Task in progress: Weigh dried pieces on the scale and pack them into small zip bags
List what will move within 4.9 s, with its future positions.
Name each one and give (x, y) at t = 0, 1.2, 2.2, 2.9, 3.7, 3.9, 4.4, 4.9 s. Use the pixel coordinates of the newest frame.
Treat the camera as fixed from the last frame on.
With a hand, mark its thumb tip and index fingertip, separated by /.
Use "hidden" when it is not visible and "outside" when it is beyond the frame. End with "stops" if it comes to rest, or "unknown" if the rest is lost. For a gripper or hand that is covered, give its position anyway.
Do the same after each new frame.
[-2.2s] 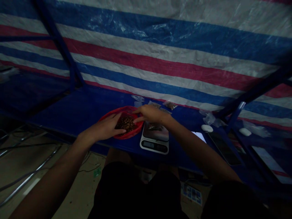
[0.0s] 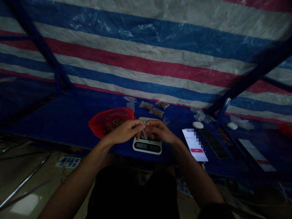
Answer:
small clear zip bag: (144, 129) (114, 121) (112, 119) (113, 120) (117, 115) (129, 102) (139, 112) (139, 112)
small clear zip bag: (156, 113) (156, 113) (156, 113) (156, 112) (160, 111) (163, 108) (155, 104) (139, 102)
left hand: (146, 126)/(140, 133) (115, 125)/(113, 120) (108, 120)/(109, 115) (112, 117)/(110, 119) (120, 113)/(118, 115) (131, 103)/(131, 100) (146, 99)/(146, 100) (142, 106)/(139, 104)
right hand: (145, 127)/(149, 132) (142, 116)/(144, 121) (163, 120)/(161, 115) (159, 110)/(158, 107) (159, 115)/(161, 112) (160, 112)/(164, 109) (155, 111)/(157, 101) (155, 110)/(156, 103)

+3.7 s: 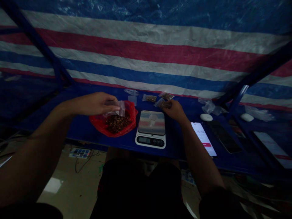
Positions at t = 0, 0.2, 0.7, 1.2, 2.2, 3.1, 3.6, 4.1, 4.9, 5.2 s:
small clear zip bag: (117, 109) (128, 95) (141, 105) stops
small clear zip bag: (163, 104) (167, 101) (157, 96) (138, 94) (126, 118) (111, 110) (114, 114) (113, 120) (116, 101) (136, 90)
left hand: (120, 108)/(117, 110) (131, 96)/(131, 93) (147, 90)/(147, 93) (142, 99)/(140, 96) (129, 121)/(126, 127) (118, 111)/(118, 107) (112, 120)/(114, 110) (114, 118)/(109, 115) (125, 108)/(126, 104) (144, 96)/(139, 90)
right hand: (163, 108)/(165, 104) (164, 104)/(168, 101) (158, 103)/(159, 93) (158, 102)/(159, 95) (131, 122)/(132, 128) (148, 96)/(149, 99) (158, 98)/(159, 103) (157, 99)/(158, 104) (154, 100)/(150, 104) (155, 99)/(153, 99)

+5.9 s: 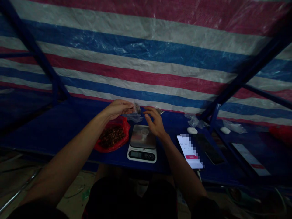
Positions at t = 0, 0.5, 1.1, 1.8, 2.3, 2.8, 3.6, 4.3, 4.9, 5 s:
small clear zip bag: (133, 109) (142, 116) (143, 119) (128, 116) (106, 128) (105, 130) (124, 106) (139, 116) stops
small clear zip bag: (159, 111) (159, 111) (159, 111) (159, 111) (159, 111) (159, 111) (156, 111) (151, 109) (143, 111) (143, 111)
left hand: (137, 106)/(135, 108) (145, 115)/(143, 118) (143, 118)/(139, 122) (134, 121)/(133, 116) (105, 133)/(106, 126) (101, 132)/(103, 129) (127, 113)/(125, 106) (149, 105)/(146, 109) (150, 110)/(147, 112) (150, 111)/(147, 112)
right hand: (145, 115)/(142, 114) (142, 117)/(143, 119) (146, 116)/(148, 121) (148, 115)/(147, 119) (148, 114)/(146, 119) (150, 114)/(147, 119) (155, 118)/(156, 110) (154, 113)/(153, 111) (145, 113)/(146, 113) (146, 113)/(146, 114)

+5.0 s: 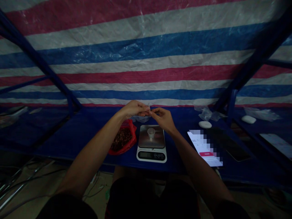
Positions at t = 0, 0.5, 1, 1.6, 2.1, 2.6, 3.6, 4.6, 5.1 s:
small clear zip bag: (146, 111) (148, 114) (149, 113) (147, 113) (115, 128) (114, 133) (112, 135) (154, 108) (155, 111)
left hand: (153, 110)/(151, 112) (149, 115)/(150, 118) (153, 118)/(151, 109) (149, 118)/(149, 111) (117, 133)/(115, 127) (113, 137)/(116, 131) (112, 137)/(115, 135) (125, 137)/(127, 128) (123, 133)/(126, 133)
right hand: (149, 113)/(150, 114) (151, 116)/(151, 118) (152, 113)/(153, 115) (151, 112)/(151, 115) (151, 111)/(152, 113) (150, 112)/(151, 114) (149, 112)/(150, 114) (156, 113)/(155, 113) (155, 115)/(156, 116)

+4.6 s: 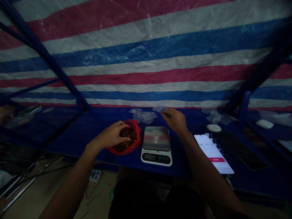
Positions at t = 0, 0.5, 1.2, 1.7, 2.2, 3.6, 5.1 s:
left hand: (130, 137)/(132, 128) (128, 133)/(131, 134) (125, 133)/(129, 132) (149, 131)/(151, 129) (161, 131)/(165, 130) (161, 134)/(164, 132) (131, 134)/(134, 133)
right hand: (161, 114)/(160, 114) (161, 116)/(161, 118) (160, 116)/(160, 119) (159, 116)/(160, 119) (159, 116)/(160, 119) (160, 117)/(161, 121) (159, 117)/(160, 121)

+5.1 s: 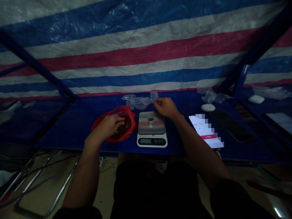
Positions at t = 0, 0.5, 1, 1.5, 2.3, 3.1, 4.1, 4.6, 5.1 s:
pinch of brown dried pieces: hidden (124, 122) (150, 117) (149, 115) (149, 116) (150, 117) stops
left hand: (124, 122)/(128, 121) (126, 120)/(129, 120) (150, 116)/(156, 119) (149, 118)/(156, 115) (149, 117)/(155, 118) (155, 117)/(160, 116) (147, 112)/(149, 112) (124, 125)/(126, 125) (126, 119)/(128, 119)

